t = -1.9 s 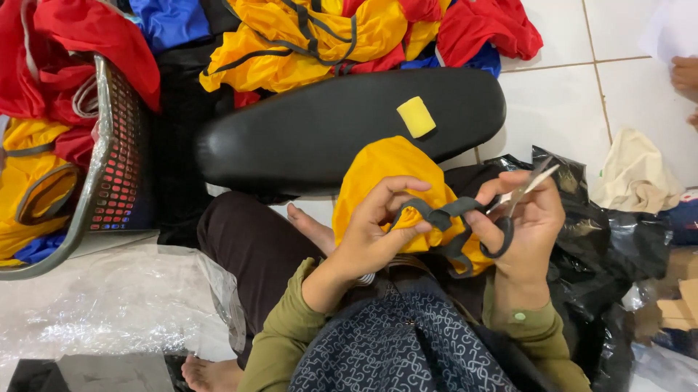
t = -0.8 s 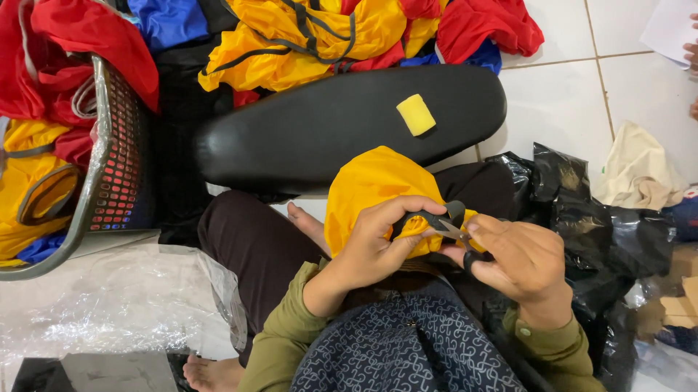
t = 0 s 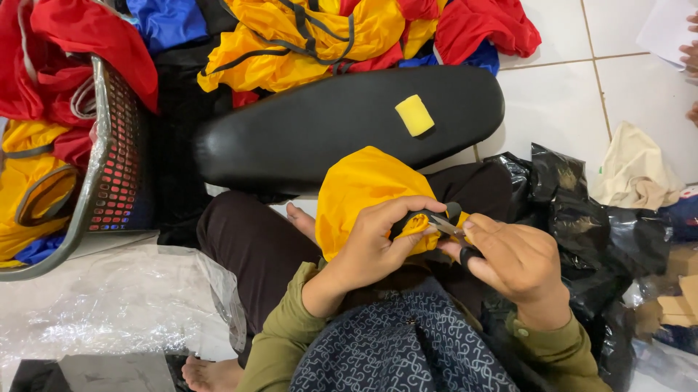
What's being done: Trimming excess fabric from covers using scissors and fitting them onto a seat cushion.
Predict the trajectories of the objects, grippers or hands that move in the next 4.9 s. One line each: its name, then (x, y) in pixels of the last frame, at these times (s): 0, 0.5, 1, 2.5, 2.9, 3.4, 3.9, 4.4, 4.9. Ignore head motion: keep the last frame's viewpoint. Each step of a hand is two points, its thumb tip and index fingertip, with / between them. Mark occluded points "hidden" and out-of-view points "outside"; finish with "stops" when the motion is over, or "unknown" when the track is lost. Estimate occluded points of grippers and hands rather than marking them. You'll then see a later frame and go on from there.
yellow seat cover with gray trim: (373, 196) (371, 191) (371, 191) (351, 154) (349, 148) (354, 155) (463, 117) (401, 96) (362, 124)
black-handled scissors: (457, 235) (480, 239) (455, 234) hidden hidden hidden (477, 231) stops
small yellow sponge: (414, 115) (414, 115) (414, 115) (414, 115) (408, 103) (430, 168) (639, 133) (626, 45) (505, 151)
left hand: (432, 227)/(443, 205) (422, 223)/(434, 202) (429, 222)/(437, 198) (361, 157)/(363, 146) (368, 169)/(380, 157) (406, 171)/(422, 168) (317, 124)/(324, 121) (191, 92)/(222, 31) (245, 177)/(244, 173)
right hand: (452, 243)/(464, 226) (438, 248)/(486, 225) (449, 234)/(463, 224) (468, 240)/(464, 234) (405, 115)/(410, 86) (419, 186)/(402, 175) (612, 113)/(626, 149) (589, 54)/(603, 46) (487, 166)/(482, 152)

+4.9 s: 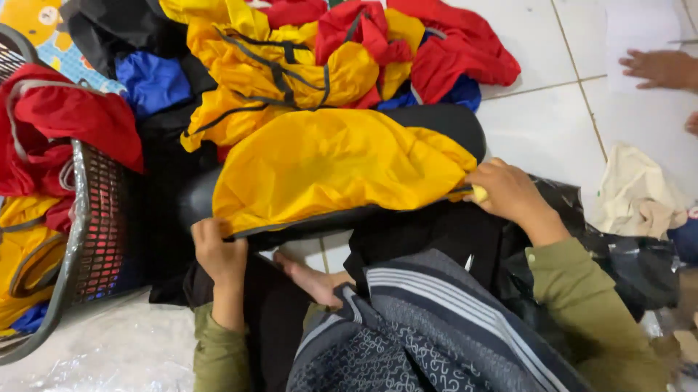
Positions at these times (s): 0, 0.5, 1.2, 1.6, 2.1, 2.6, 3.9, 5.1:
yellow seat cover with gray trim: (338, 169) (325, 175) (290, 195) (329, 184) (325, 186) (326, 178) (315, 167) (316, 169)
small yellow sponge: (479, 193) (461, 177) (498, 156) (516, 146) hidden hidden hidden hidden
left hand: (227, 229)/(224, 228) (205, 234)/(220, 226) (172, 223)/(172, 213) (183, 223)/(176, 210) (172, 227)/(171, 209) (217, 126)/(180, 118) (413, 96)/(412, 94) (407, 96)/(397, 102)
right hand: (470, 199)/(464, 185) (438, 187)/(456, 170) (413, 191)/(417, 200) (522, 156)/(516, 145) (493, 141)/(492, 131) (486, 135)/(484, 125) (470, 135)/(463, 117) (467, 146)/(464, 129)

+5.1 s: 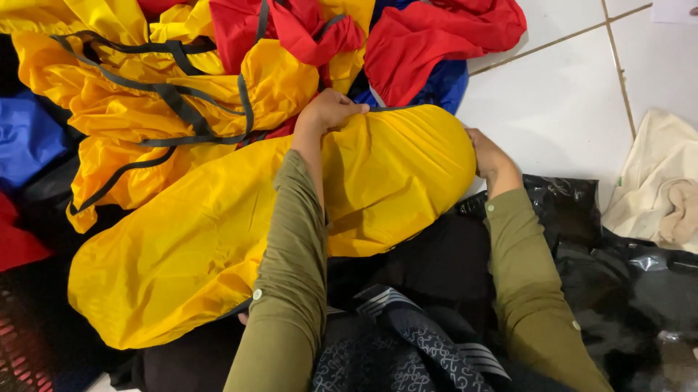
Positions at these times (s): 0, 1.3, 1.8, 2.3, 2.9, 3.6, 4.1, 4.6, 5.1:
yellow seat cover with gray trim: (267, 216) (255, 259) (256, 255) (267, 243) (256, 253) (258, 252) (239, 269) (262, 249) (262, 249)
small yellow sponge: hidden (360, 215) (479, 167) (207, 234) (237, 299) (234, 243) (463, 136) (370, 153) (287, 284)
left hand: (369, 106)/(357, 111) (202, 297)/(172, 275) (158, 285)/(127, 283) (181, 274)/(139, 271) (213, 279)/(182, 266) (254, 280)/(246, 261) (259, 308)/(244, 280) (241, 270)/(240, 263) (281, 283)/(284, 269)
right hand: (454, 155)/(448, 131) (354, 214)/(371, 197) (482, 176)/(482, 161) (220, 240)/(206, 232) (241, 311)/(229, 304) (233, 247)/(221, 222) (463, 143)/(474, 120) (380, 159)/(375, 145) (294, 294)/(286, 283)

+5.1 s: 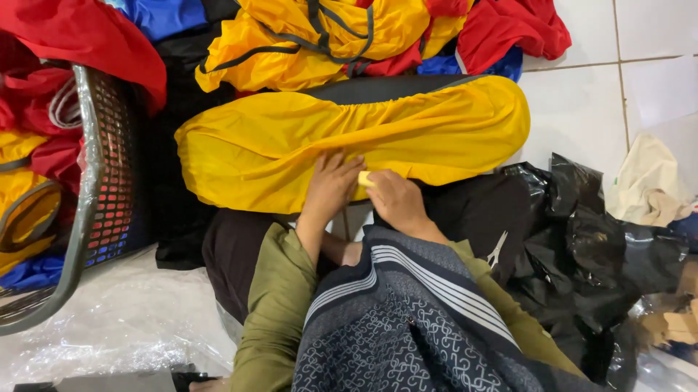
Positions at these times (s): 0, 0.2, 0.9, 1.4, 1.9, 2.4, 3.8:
yellow seat cover with gray trim: (351, 144) (355, 141) (352, 144) (349, 137) (350, 141) (362, 144) (365, 143)
small yellow sponge: (365, 179) (476, 136) (482, 156) (360, 159) (399, 124) (533, 110) (320, 101)
left hand: (356, 180)/(364, 166) (334, 166)/(333, 151) (315, 153)/(326, 158) (340, 168)/(327, 145) (331, 152)/(318, 149) (269, 144)/(259, 140) (175, 149)/(184, 160)
right hand: (367, 190)/(368, 175) (475, 142)/(485, 125) (487, 165)/(496, 149) (364, 168)/(357, 160) (392, 134)/(410, 113) (528, 118)/(547, 102) (325, 112)/(314, 97)

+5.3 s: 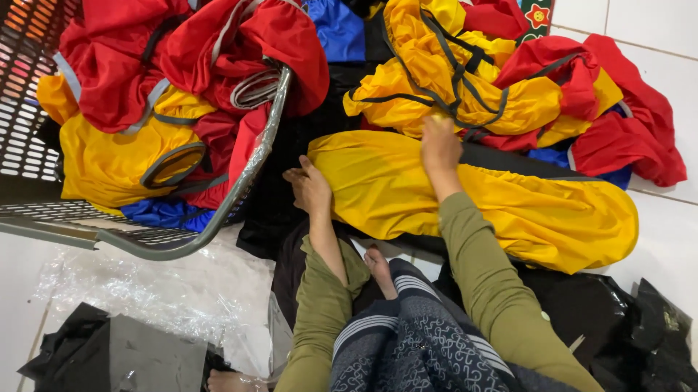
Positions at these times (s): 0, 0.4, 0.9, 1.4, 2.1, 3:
small yellow sponge: (438, 121) (343, 180) (359, 193) (501, 167) (498, 200) (571, 215)
left hand: (300, 157)/(289, 172) (318, 149)/(299, 161) (314, 149)/(298, 163) (315, 151)/(288, 150) (434, 240)/(442, 221) (452, 209)/(450, 210)
right hand: (425, 128)/(424, 120) (339, 191)/(329, 179) (355, 203)/(358, 183) (502, 163)/(519, 149) (494, 201)/(515, 186) (574, 220)/(582, 204)

